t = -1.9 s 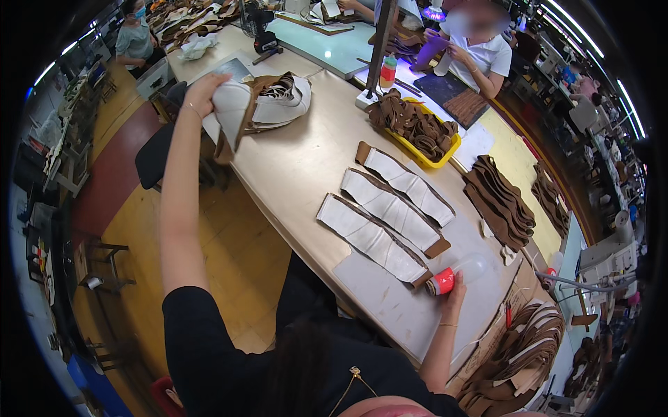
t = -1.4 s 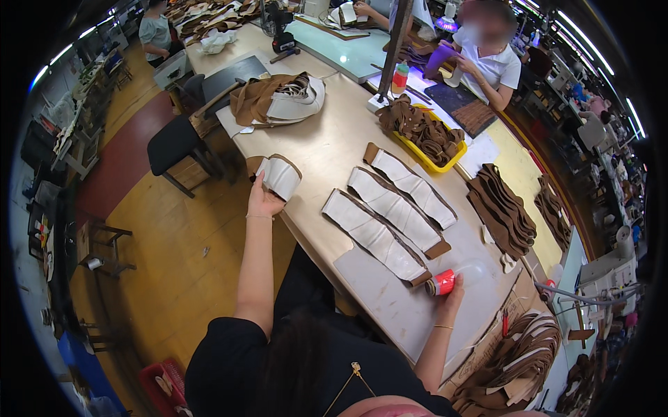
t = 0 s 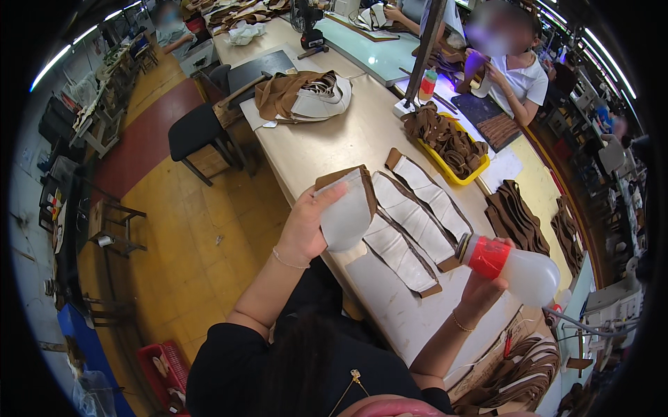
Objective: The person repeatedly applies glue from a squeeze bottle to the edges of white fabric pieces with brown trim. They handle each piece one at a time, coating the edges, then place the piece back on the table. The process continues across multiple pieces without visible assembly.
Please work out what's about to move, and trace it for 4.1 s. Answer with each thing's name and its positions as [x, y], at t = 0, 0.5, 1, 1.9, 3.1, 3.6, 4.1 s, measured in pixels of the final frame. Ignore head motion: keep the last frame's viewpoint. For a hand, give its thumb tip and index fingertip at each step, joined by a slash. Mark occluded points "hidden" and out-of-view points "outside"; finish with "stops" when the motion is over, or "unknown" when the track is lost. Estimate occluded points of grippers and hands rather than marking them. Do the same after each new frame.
translucent glue bottle with red band: [511, 268] [495, 254] [480, 219] [460, 236] [476, 223] [505, 238] [477, 225]
white fabric piece with brown trim: [347, 206] [374, 220] [376, 229] [374, 227] [386, 219] [360, 200] [374, 214]
left hand: [340, 186]/[350, 177] [369, 202]/[379, 190] [375, 204]/[386, 196] [359, 192]/[383, 190] [323, 174]/[389, 183] [323, 133]/[380, 151] [326, 174]/[380, 182]
right hand: [504, 289]/[504, 240] [469, 265]/[492, 213] [442, 211]/[464, 205] [418, 228]/[446, 206] [435, 213]/[450, 200] [485, 226]/[503, 216] [435, 219]/[456, 201]

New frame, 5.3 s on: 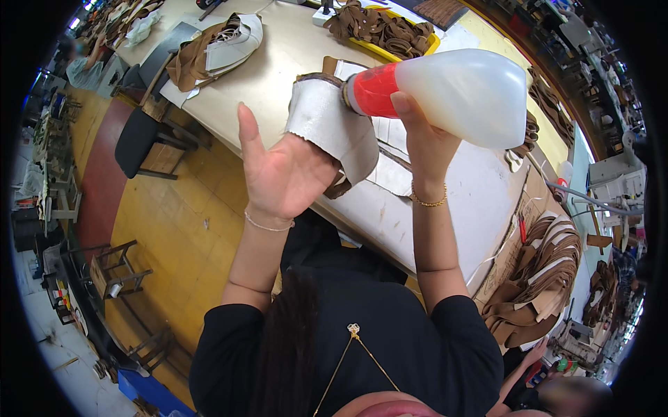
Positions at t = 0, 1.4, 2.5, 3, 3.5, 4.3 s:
translucent glue bottle with red band: [438, 96] [461, 109] [483, 165] [456, 142] [445, 141] [496, 136]
white fabric piece with brown trim: [332, 130] [336, 139] [357, 144] [353, 135] [348, 125] [352, 156]
left hand: [233, 110]/[344, 94] [241, 89]/[341, 94] [296, 100]/[367, 105] unknown
right hand: [381, 108]/[397, 77] [429, 110]/[450, 81] [421, 159]/[439, 134] [397, 146]/[406, 118] [395, 156]/[407, 113] [455, 133]/[468, 117]

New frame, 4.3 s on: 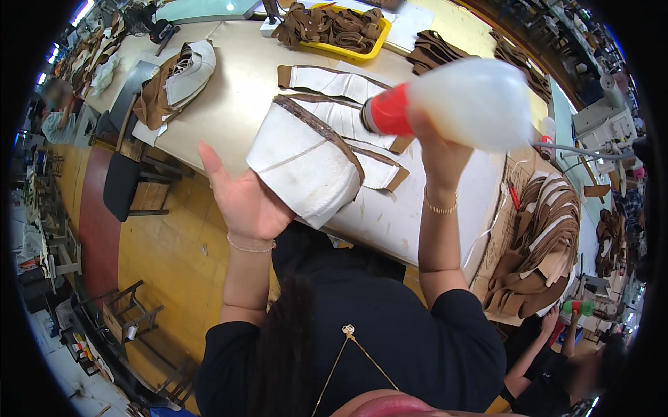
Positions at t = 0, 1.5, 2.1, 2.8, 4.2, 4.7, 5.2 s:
translucent glue bottle with red band: [451, 106] [439, 166] [423, 163] [465, 153] [401, 116] [420, 128] [464, 123]
white fabric piece with brown trim: [305, 162] [292, 159] [291, 153] [308, 159] [295, 127] [301, 131] [287, 141]
left hand: [198, 149]/[296, 119] [195, 206]/[294, 147] [208, 183]/[312, 136] [204, 175]/[299, 135] [228, 133]/[320, 108] [210, 136]/[302, 98] [208, 135]/[276, 105]
right hand: [403, 113]/[416, 93] [359, 184]/[397, 117] [351, 183]/[369, 127] [423, 148]/[440, 117] [336, 148]/[352, 102] [366, 152]/[377, 115] [418, 124]/[438, 91]

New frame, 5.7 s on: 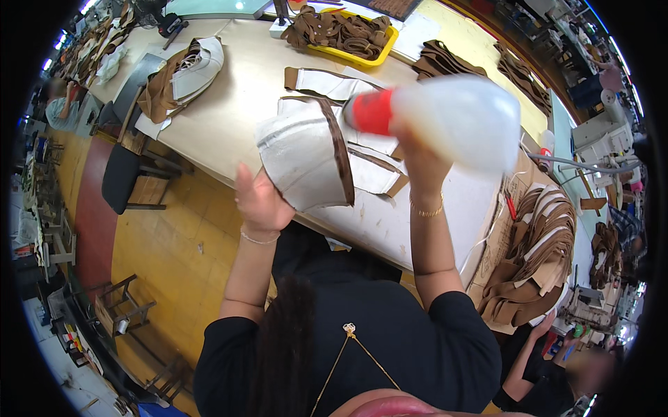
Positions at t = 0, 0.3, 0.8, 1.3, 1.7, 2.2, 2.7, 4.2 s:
translucent glue bottle with red band: [436, 120] [432, 102] [441, 134] [396, 156] [407, 136] [410, 181] [430, 94] [404, 175]
white fabric piece with brown trim: [306, 154] [305, 160] [314, 159] [305, 153] [307, 149] [298, 145] [306, 162] [289, 149]
left hand: [224, 166]/[297, 132] [216, 160]/[297, 135] [232, 155]/[315, 133] [235, 149]/[323, 134] [225, 150]/[318, 125] [208, 165]/[306, 126] [201, 163]/[291, 125] [335, 251]/[319, 151]
right hand: [388, 119]/[403, 102] [388, 104]/[412, 89] [392, 140]/[412, 114] [344, 166]/[352, 131] [355, 164]/[353, 131] [354, 166]/[360, 123] [377, 108]/[397, 83] [330, 184]/[343, 131]

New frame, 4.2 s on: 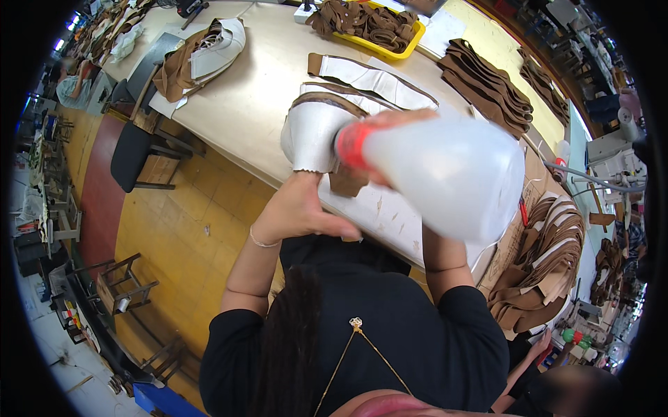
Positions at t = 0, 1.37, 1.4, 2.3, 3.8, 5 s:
translucent glue bottle with red band: [433, 170] [480, 126] [485, 131] [492, 143] [504, 186] [441, 215]
white fabric piece with brown trim: [316, 133] [332, 156] [334, 155] [339, 169] [348, 177] [351, 142]
left hand: [358, 242]/[345, 138] [240, 166]/[329, 139] [240, 166]/[328, 138] [353, 255]/[353, 175] [266, 229]/[344, 165] [266, 147]/[380, 143]
right hand: [357, 172]/[374, 119] [430, 132]/[436, 114] [444, 123]/[450, 108] [421, 159]/[441, 104] [436, 189]/[467, 142] [380, 205]/[394, 158]

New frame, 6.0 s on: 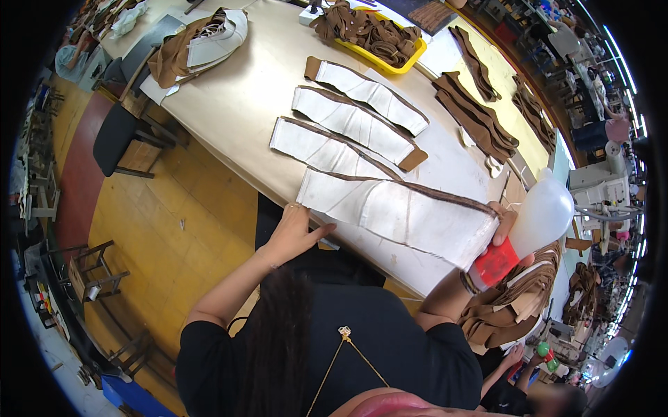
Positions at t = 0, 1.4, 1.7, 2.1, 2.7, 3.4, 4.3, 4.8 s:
translucent glue bottle with red band: [527, 229] [469, 156] [466, 166] [464, 162] [459, 177] [472, 163] [439, 155] [415, 182]
white fabric piece with brown trim: [395, 214] [363, 103] stops
white fabric piece with brown trim: hidden hidden [209, 52] [191, 14] [200, 91] [327, 156] [344, 162] [346, 148]
left hand: [334, 226]/[318, 194] [255, 55]/[251, 51] [248, 41]/[237, 36] outside/[177, 6] [136, 52]/[211, 30] [304, 132]/[327, 123] [317, 139]/[351, 131] [283, 127]/[366, 135]
right hand: [537, 263]/[497, 242] [478, 155]/[458, 145] [477, 164]/[454, 156] [473, 161]/[450, 155] [471, 177]/[442, 168] [461, 164]/[468, 143] [389, 156]/[410, 133] [363, 179]/[378, 149]

